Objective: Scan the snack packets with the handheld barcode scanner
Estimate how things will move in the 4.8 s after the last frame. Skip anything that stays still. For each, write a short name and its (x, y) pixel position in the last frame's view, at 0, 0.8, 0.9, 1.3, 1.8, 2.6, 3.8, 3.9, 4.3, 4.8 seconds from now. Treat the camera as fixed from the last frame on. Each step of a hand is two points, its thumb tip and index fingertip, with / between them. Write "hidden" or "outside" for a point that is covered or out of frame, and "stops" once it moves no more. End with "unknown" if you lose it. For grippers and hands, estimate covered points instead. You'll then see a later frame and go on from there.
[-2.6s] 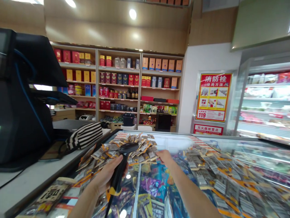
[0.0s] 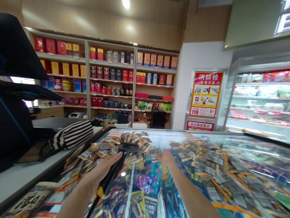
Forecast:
black and yellow barcode scanner: (121, 160) (129, 164) (131, 165) (130, 164) (84, 171) (83, 185) (98, 184) (80, 191) (67, 198) (95, 178)
clear snack packet with orange edges: (155, 154) (169, 153) (169, 154) (169, 152) (193, 148) hidden hidden hidden hidden hidden
clear snack packet with orange edges: hidden hidden hidden hidden hidden (145, 160) (186, 156) (194, 156) hidden hidden
left hand: (124, 153)/(124, 165) (131, 159)/(132, 172) (131, 159)/(133, 172) (131, 159)/(133, 168) (90, 161)/(92, 174) (89, 173)/(92, 189) (102, 173)/(107, 187) (84, 179)/(89, 192) (74, 185)/(78, 199) (98, 166)/(102, 180)
right hand: (158, 157)/(160, 157) (174, 156)/(176, 156) (174, 156)/(176, 155) (174, 155)/(175, 155) (187, 150)/(188, 147) (152, 158)/(152, 160) (193, 157)/(193, 159) (201, 156)/(201, 156) (167, 149)/(167, 149) (144, 145)/(143, 148)

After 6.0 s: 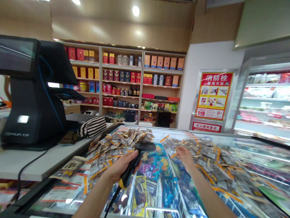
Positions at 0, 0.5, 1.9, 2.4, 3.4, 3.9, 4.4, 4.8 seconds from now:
black and yellow barcode scanner: (136, 159) (116, 152) (125, 163) (122, 157) (88, 160) (104, 161) (129, 163) (135, 161)
clear snack packet with orange edges: (169, 147) (200, 144) hidden hidden hidden hidden hidden hidden
clear snack packet with orange edges: hidden hidden (162, 146) (181, 148) hidden hidden hidden hidden
clear snack packet with orange edges: hidden hidden hidden hidden (139, 139) (150, 145) (169, 147) (173, 147)
left hand: (138, 151)/(141, 159) (118, 144)/(121, 151) (127, 155)/(129, 166) (125, 150)/(128, 159) (92, 152)/(95, 160) (107, 153)/(111, 162) (131, 155)/(134, 165) (137, 155)/(139, 163)
right hand: (177, 149)/(177, 149) (201, 145)/(201, 142) (172, 147)/(171, 147) (188, 146)/(187, 147) (140, 140)/(140, 143) (156, 143)/(156, 145) (179, 147)/(178, 148) (183, 147)/(183, 149)

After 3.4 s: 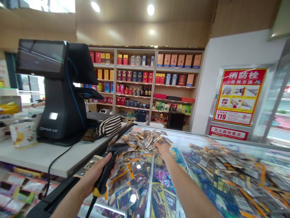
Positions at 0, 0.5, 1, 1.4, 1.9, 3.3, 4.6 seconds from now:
black and yellow barcode scanner: (110, 163) (127, 167) (157, 174) (163, 172) (150, 165) (120, 165) (137, 148)
clear snack packet with orange edges: (155, 142) (169, 150) (194, 155) (199, 156) (221, 157) hidden hidden
clear snack packet with orange edges: hidden hidden hidden hidden hidden (167, 162) (190, 206)
left hand: (113, 155)/(116, 163) (129, 158)/(133, 168) (158, 165)/(161, 176) (165, 165)/(167, 174) (153, 157)/(155, 168) (123, 159)/(125, 169) (136, 146)/(141, 157)
right hand: (157, 143)/(156, 147) (177, 149)/(177, 151) (207, 157)/(206, 158) (212, 158)/(212, 160) (231, 156)/(228, 157) (165, 154)/(166, 154) (155, 139)/(155, 139)

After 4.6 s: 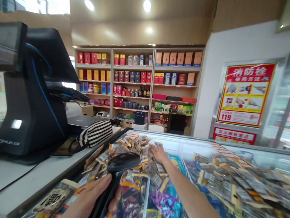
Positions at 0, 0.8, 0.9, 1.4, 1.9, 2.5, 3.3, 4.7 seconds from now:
black and yellow barcode scanner: (115, 177) outside outside outside outside outside outside (89, 214)
clear snack packet with orange edges: (153, 159) (160, 194) (161, 191) (195, 189) (205, 184) (204, 184) (205, 182) hidden
clear snack packet with orange edges: (155, 177) (155, 177) (155, 177) (155, 177) (155, 177) (155, 177) (155, 177) (148, 192)
left hand: (113, 175)/(120, 195) outside outside outside outside outside outside (94, 194)/(101, 206)
right hand: (152, 149)/(151, 148) (166, 211)/(173, 205) (171, 206)/(173, 198) (212, 197)/(209, 190) (221, 195)/(217, 189) (220, 190)/(215, 182) (224, 188)/(216, 178) outside/(164, 207)

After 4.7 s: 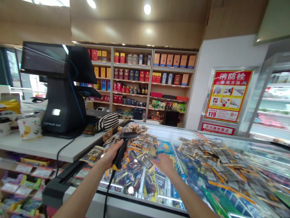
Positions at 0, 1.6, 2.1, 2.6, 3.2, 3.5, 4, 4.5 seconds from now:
black and yellow barcode scanner: (123, 148) (145, 150) (141, 148) (117, 150) (129, 153) (136, 155) (145, 156) (131, 153)
clear snack packet with orange edges: (146, 161) (205, 145) (214, 147) hidden hidden hidden hidden hidden
clear snack packet with orange edges: hidden hidden hidden (146, 147) (159, 152) (164, 151) (174, 146) (190, 143)
left hand: (124, 141)/(127, 147) (147, 144)/(148, 152) (144, 142)/(146, 150) (121, 144)/(122, 151) (132, 147)/(133, 155) (138, 150)/(139, 159) (148, 151)/(149, 158) (134, 146)/(135, 155)
right hand: (152, 160)/(156, 159) (207, 145)/(209, 145) (214, 144)/(216, 142) (148, 149)/(147, 145) (163, 153)/(168, 153) (168, 152)/(168, 151) (180, 149)/(179, 148) (195, 143)/(196, 142)

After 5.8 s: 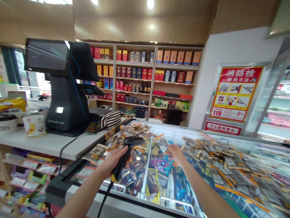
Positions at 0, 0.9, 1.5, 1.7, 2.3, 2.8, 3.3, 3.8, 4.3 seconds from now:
black and yellow barcode scanner: (126, 154) (150, 155) (121, 152) (115, 153) (106, 153) (134, 150) (151, 152) (142, 150) (114, 151)
clear snack packet with orange edges: (162, 144) (178, 146) (203, 143) hidden hidden hidden hidden hidden hidden
clear snack packet with orange edges: hidden hidden hidden hidden (143, 145) (167, 145) (175, 145) (193, 141) hidden
left hand: (128, 147)/(130, 155) (153, 148)/(154, 156) (125, 144)/(127, 150) (119, 146)/(121, 152) (110, 146)/(111, 153) (138, 142)/(139, 151) (154, 145)/(154, 153) (146, 142)/(146, 151) (118, 144)/(120, 151)
right hand: (168, 147)/(168, 147) (185, 151)/(185, 151) (205, 143)/(207, 142) (180, 143)/(179, 144) (144, 145)/(146, 148) (174, 148)/(174, 149) (182, 149)/(183, 150) (200, 143)/(199, 144) (196, 141)/(200, 139)

